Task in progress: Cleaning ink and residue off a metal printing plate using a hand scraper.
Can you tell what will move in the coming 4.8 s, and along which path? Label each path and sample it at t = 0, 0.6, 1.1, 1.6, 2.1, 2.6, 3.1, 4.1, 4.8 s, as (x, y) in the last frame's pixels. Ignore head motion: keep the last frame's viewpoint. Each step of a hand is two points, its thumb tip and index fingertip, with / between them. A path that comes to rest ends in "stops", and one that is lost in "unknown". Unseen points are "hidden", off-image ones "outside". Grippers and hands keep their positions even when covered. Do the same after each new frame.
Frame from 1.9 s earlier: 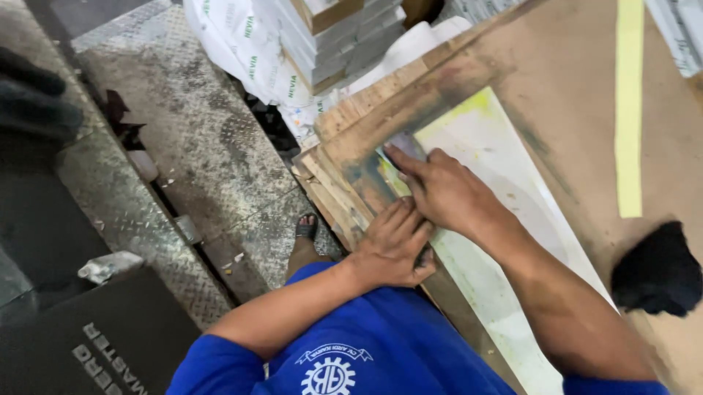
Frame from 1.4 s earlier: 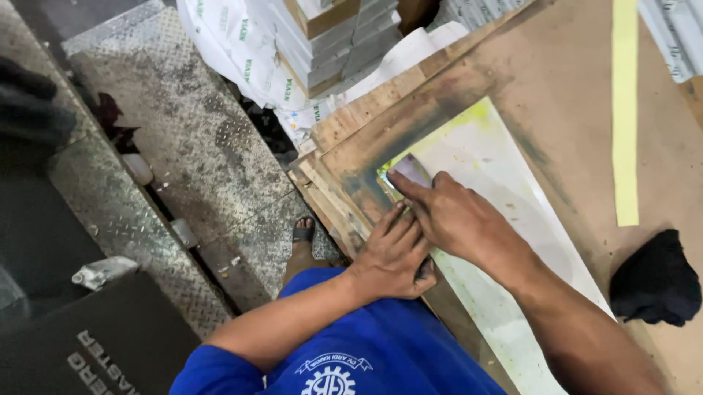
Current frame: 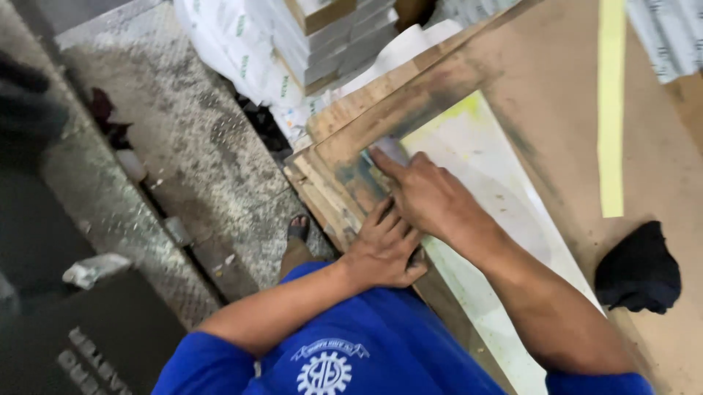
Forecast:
metal hand scraper with dark handle: (395, 160) (410, 170) (410, 173) (415, 168) (414, 164) (414, 172) (417, 174) (413, 165) (414, 174)
right hand: (403, 187)/(382, 149) (402, 201)/(387, 171) (405, 200)/(388, 174) (410, 196)/(393, 163) (413, 199)/(396, 169) (407, 196)/(391, 166) (409, 202)/(394, 172) (412, 195)/(401, 164) (411, 207)/(393, 167)

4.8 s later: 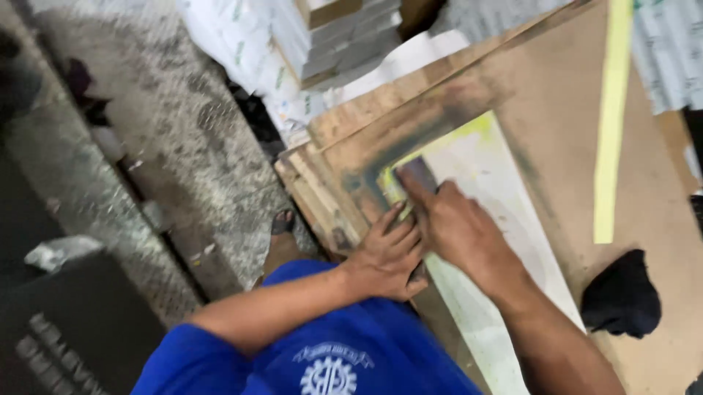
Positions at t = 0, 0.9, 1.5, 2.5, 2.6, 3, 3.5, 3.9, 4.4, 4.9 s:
metal hand scraper with dark handle: (421, 180) (410, 185) (422, 180) (412, 180) (404, 177) (414, 180) (415, 180) (406, 168) (414, 181) (405, 173)
right hand: (416, 214)/(399, 172) (412, 208)/(388, 174) (410, 215)/(393, 178) (415, 214)/(395, 179) (409, 206)/(387, 172) (414, 207)/(395, 174) (410, 212)/(391, 181) (413, 205)/(391, 166) (409, 211)/(385, 175) (410, 198)/(387, 163)

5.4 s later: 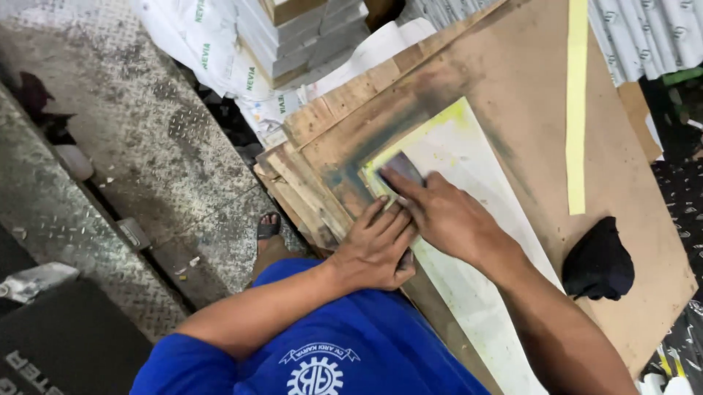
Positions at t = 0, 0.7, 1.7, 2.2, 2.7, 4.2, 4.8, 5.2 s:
metal hand scraper with dark handle: (408, 176) (451, 151) (464, 173) (464, 173) (461, 176) (440, 149) (528, 213) (534, 229)
left hand: (407, 261)/(417, 220) (409, 263)/(418, 212) (405, 256)/(415, 206) (405, 256)/(415, 207) (404, 257)/(415, 208) (408, 258)/(416, 208) (442, 156)/(458, 103) (462, 224)/(490, 186)
right hand: (405, 202)/(386, 174) (446, 161)/(433, 137) (458, 197)/(443, 168) (456, 196)/(440, 166) (451, 196)/(435, 167) (440, 168)/(426, 139) (505, 230)/(519, 194) (495, 252)/(536, 206)

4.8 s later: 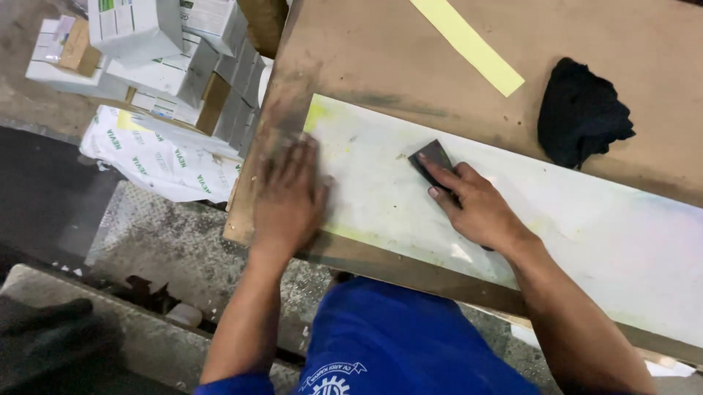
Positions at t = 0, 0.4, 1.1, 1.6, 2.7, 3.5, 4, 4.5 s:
metal hand scraper with dark handle: (438, 169) (453, 178) (450, 222) (439, 222) (344, 185) (343, 193) (336, 191) (339, 196)
left hand: (328, 181)/(310, 139) (388, 216)/(385, 174) (388, 234)/(367, 195) (370, 237)/(348, 201) (295, 242)/(303, 197) (286, 245)/(299, 201) (286, 251)/(299, 205) (290, 244)/(300, 200)
right hand: (430, 195)/(421, 160) (439, 218)/(438, 160) (438, 254)/(437, 216) (440, 252)/(444, 205) (332, 199)/(344, 179) (335, 206)/(346, 192) (325, 205)/(338, 191) (322, 208)/(335, 192)

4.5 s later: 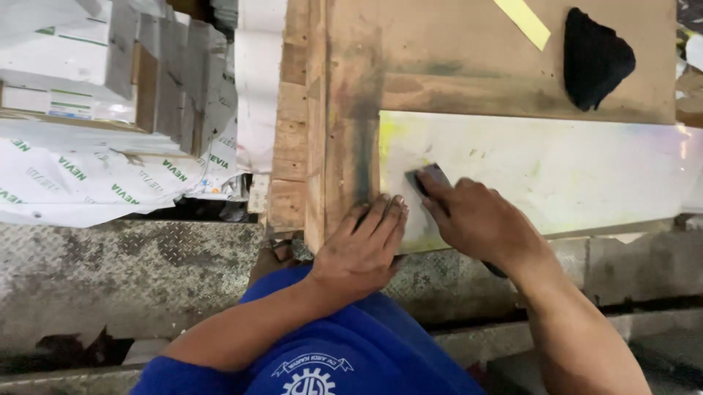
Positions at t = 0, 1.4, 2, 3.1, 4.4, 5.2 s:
metal hand scraper with dark handle: (434, 185) (401, 181) (419, 186) (394, 154) (478, 228) (490, 220)
left hand: (398, 256)/(400, 206) (386, 259)/(388, 209) (389, 256)/(393, 207) (382, 252)/(387, 237) (400, 253)/(399, 172) (408, 250)/(394, 167)
right hand: (423, 207)/(418, 180) (403, 202)/(395, 177) (412, 198)/(408, 173) (384, 165)/(382, 147) (486, 256)/(458, 230) (502, 245)/(466, 225)

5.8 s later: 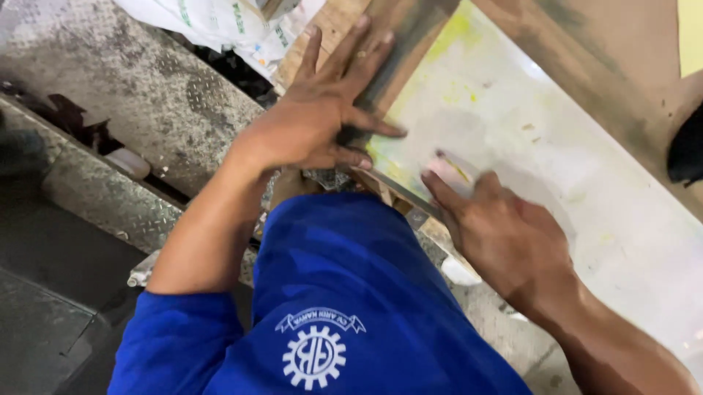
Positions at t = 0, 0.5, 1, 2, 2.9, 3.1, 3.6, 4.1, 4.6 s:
metal hand scraper with dark handle: (455, 179) (448, 175) (438, 171) (433, 168) (411, 152) (418, 152) (417, 148) (406, 142) (423, 158)
left hand: (361, 175)/(400, 135) (359, 177)/(399, 131) (355, 182)/(401, 133) (351, 182)/(397, 133) (359, 181)/(408, 107) (357, 182)/(410, 106) (357, 182)/(408, 111) (351, 180)/(403, 104) (347, 172)/(394, 98)
right hand: (446, 214)/(425, 178) (439, 203)/(418, 167) (434, 199)/(408, 165) (427, 199)/(398, 157) (407, 190)/(390, 159) (401, 186)/(384, 150) (408, 183)/(385, 145) (405, 183)/(381, 145) (414, 189)/(395, 153)

